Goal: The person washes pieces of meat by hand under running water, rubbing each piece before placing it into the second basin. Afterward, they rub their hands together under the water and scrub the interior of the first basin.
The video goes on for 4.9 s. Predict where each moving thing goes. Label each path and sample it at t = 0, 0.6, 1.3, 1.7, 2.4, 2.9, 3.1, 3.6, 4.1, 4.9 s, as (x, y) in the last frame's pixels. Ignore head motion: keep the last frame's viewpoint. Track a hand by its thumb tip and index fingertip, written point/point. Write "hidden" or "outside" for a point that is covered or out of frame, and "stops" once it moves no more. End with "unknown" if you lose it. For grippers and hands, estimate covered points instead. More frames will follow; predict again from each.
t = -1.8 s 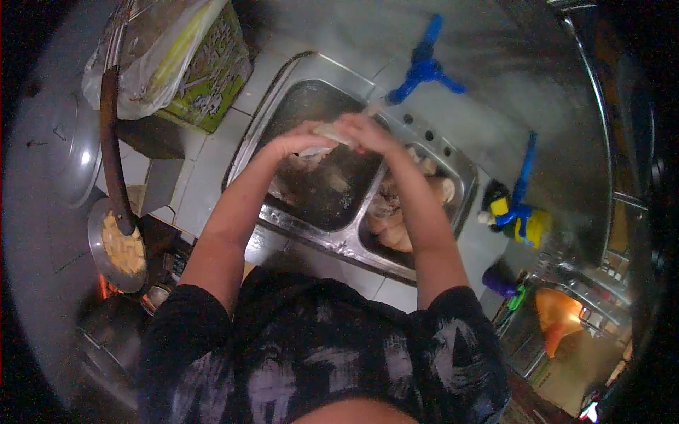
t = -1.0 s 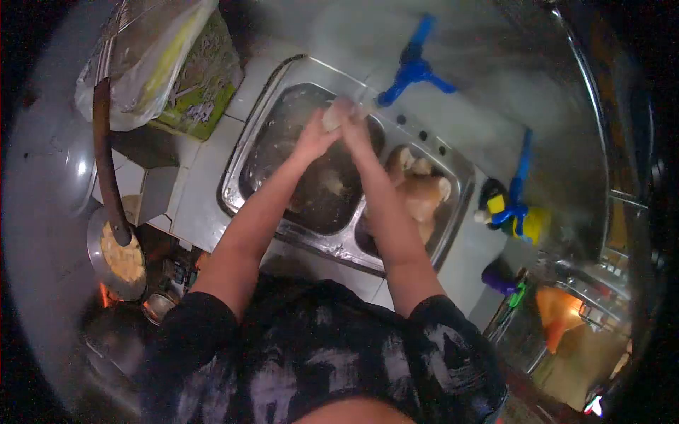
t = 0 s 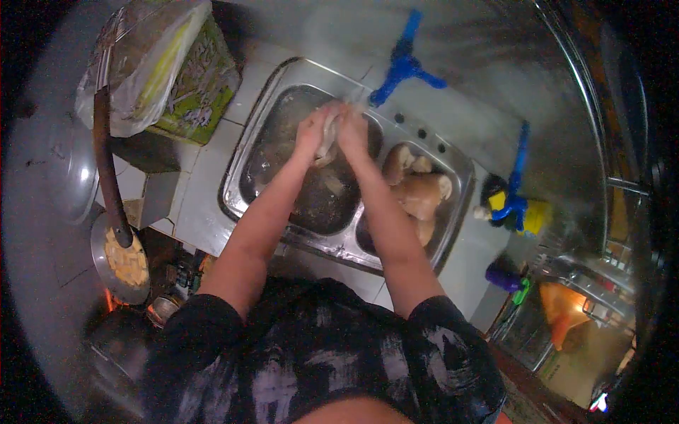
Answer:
pale pink piece of raw meat: (330, 131) (346, 119) (342, 118) (342, 117) (337, 124) (337, 123) (335, 124) (327, 122) (346, 114) (349, 113)
left hand: (325, 107)/(327, 110) (350, 110)/(342, 109) (332, 99)/(340, 101) (346, 109)/(348, 124) (331, 109)/(338, 118) (338, 107)/(341, 112) (336, 109)/(337, 114) (320, 101)/(325, 108) (351, 105)/(348, 112) (348, 99)/(350, 104)
right hand: (339, 103)/(339, 110) (346, 122)/(353, 116) (348, 118)/(358, 123) (346, 126)/(349, 125) (340, 126)/(347, 129) (349, 116)/(352, 123) (339, 123)/(342, 123) (341, 124)/(340, 128) (351, 119)/(350, 123) (358, 119)/(356, 119)

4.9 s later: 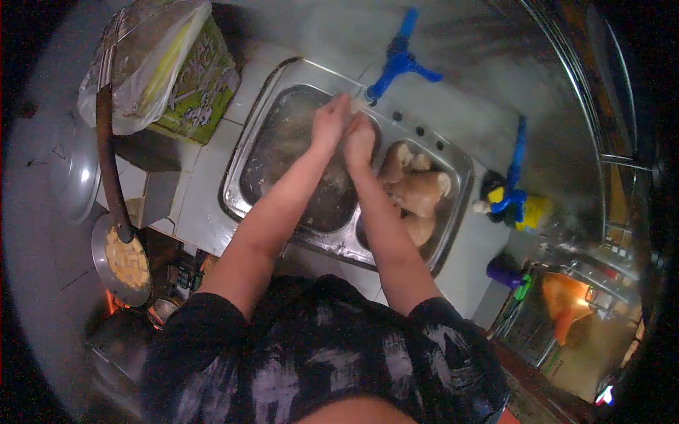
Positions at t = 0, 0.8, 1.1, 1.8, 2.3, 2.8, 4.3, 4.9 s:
pale pink piece of raw meat: (347, 110) (336, 117) (330, 114) (346, 114) (344, 111) (343, 109) (332, 119) (329, 115)
left hand: (346, 96)/(348, 101) (335, 106)/(333, 113) (324, 101)/(327, 106) (344, 96)/(348, 102) (337, 87)/(344, 92) (353, 110)/(341, 109) (324, 111)/(329, 114) (322, 103)/(318, 104)
right hand: (356, 115)/(355, 116) (340, 121)/(345, 124) (347, 122)/(347, 124) (353, 121)/(349, 124) (352, 120)/(358, 114) (345, 133)/(353, 124) (335, 124)/(338, 125) (336, 115)/(345, 120)

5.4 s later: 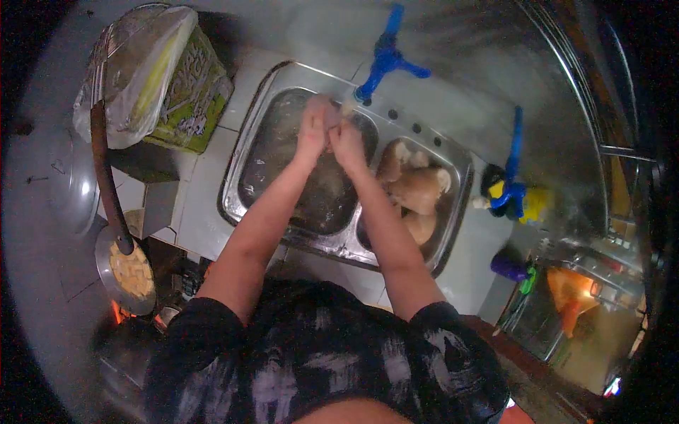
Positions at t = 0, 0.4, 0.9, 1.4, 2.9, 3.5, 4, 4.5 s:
pale pink piece of raw meat: (326, 116) (322, 119) (318, 119) (319, 126) (343, 129) (341, 128) (337, 128) (333, 123)
left hand: (320, 107)/(318, 102) (309, 102)/(311, 100) (308, 104)/(308, 97) (304, 102)/(313, 100) (341, 121)/(336, 119) (339, 113)/(343, 117) (334, 115)/(336, 115) (325, 108)/(336, 115)
right hand: (334, 123)/(337, 126) (330, 119)/(336, 122) (326, 121)/(329, 122) (335, 117)/(338, 119) (344, 128)/(349, 118) (349, 121)/(350, 115) (346, 118)/(350, 108) (335, 118)/(340, 119)

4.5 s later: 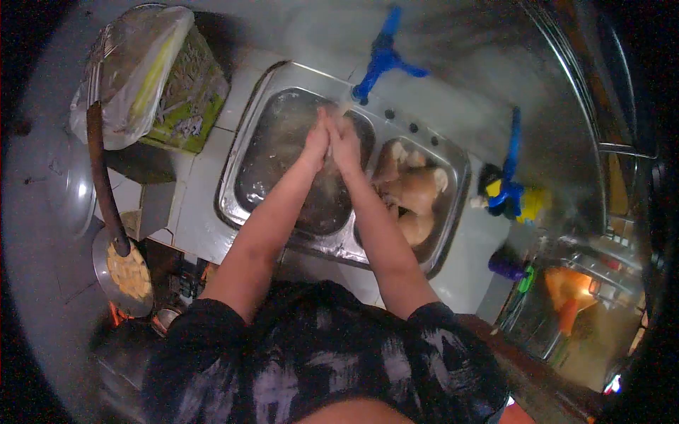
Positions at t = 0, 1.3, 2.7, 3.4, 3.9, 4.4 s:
pale pink piece of raw meat: (330, 123) (317, 123) (312, 126) stops
left hand: (321, 108)/(332, 115) (308, 105)/(315, 106) (297, 103)/(306, 105) (300, 98)/(298, 99) (303, 98)/(299, 98) (304, 103)/(298, 104)
right hand: (332, 118)/(337, 119) (320, 119)/(324, 120) (322, 112)/(322, 116) (322, 117)/(322, 115) (319, 113)/(320, 115) (319, 119)/(321, 118)

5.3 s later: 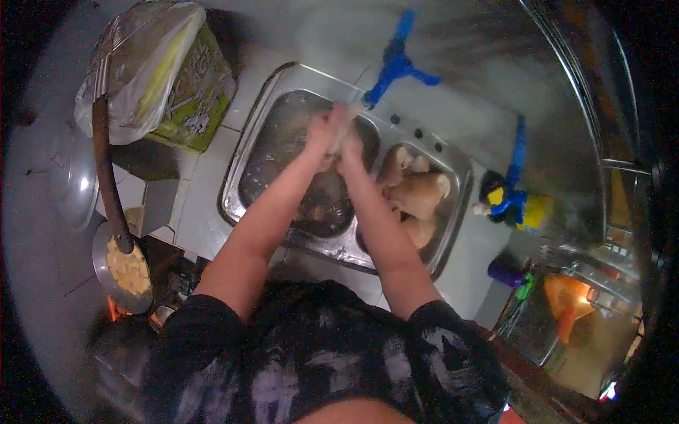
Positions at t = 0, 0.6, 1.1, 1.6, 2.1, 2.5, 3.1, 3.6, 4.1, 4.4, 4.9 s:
pale pink piece of raw meat: (337, 129) (351, 131) (350, 125) (338, 153) (385, 214) (393, 213) stops
raw meat piece with pale skin: (314, 214) (314, 214) (314, 214) (314, 214) (314, 214) (305, 210) (325, 183) (348, 160) (346, 157) stops
left hand: (336, 108)/(330, 111) (342, 123)/(342, 126) (343, 118)/(345, 122) (331, 119)/(328, 122) (332, 124)/(332, 127) (328, 146)/(324, 150) (288, 152)/(290, 158) (351, 127)/(344, 128) (337, 124)/(338, 127) (362, 120)/(358, 125) (354, 118)/(346, 122)
right hand: (351, 117)/(337, 120) (363, 126)/(357, 126) (362, 121)/(359, 119) (355, 122)/(345, 123) (382, 197)/(399, 191) (302, 209)/(296, 198) (324, 195)/(328, 176) (329, 176)/(351, 148) (331, 177)/(353, 150) (340, 171)/(360, 146) (335, 170)/(354, 146)

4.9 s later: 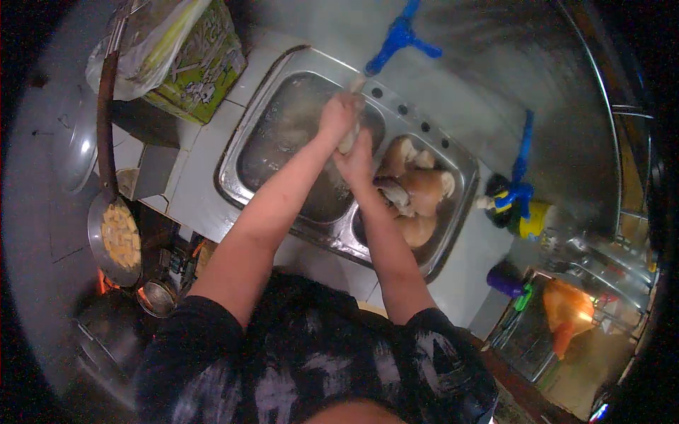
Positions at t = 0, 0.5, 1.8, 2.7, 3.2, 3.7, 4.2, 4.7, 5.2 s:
raw meat piece with pale skin: (349, 127) (345, 124) (341, 101) (339, 97) (333, 97) (342, 90) (348, 91) (342, 94) (328, 109)
left hand: (358, 94)/(349, 99) (347, 92)/(346, 99) (335, 74)/(346, 83) (340, 74)/(347, 80) (326, 69)/(339, 77) (343, 78)/(343, 77) (343, 75)/(349, 78) (335, 74)/(345, 75) (313, 76)/(325, 81)
right hand: (334, 147)/(356, 125) (334, 149)/(356, 125) (329, 115)/(357, 86) (345, 95)/(349, 93) (342, 106)/(345, 104) (348, 90)/(353, 97) (357, 101)/(355, 108) (350, 98)/(353, 94) (342, 96)/(346, 96)

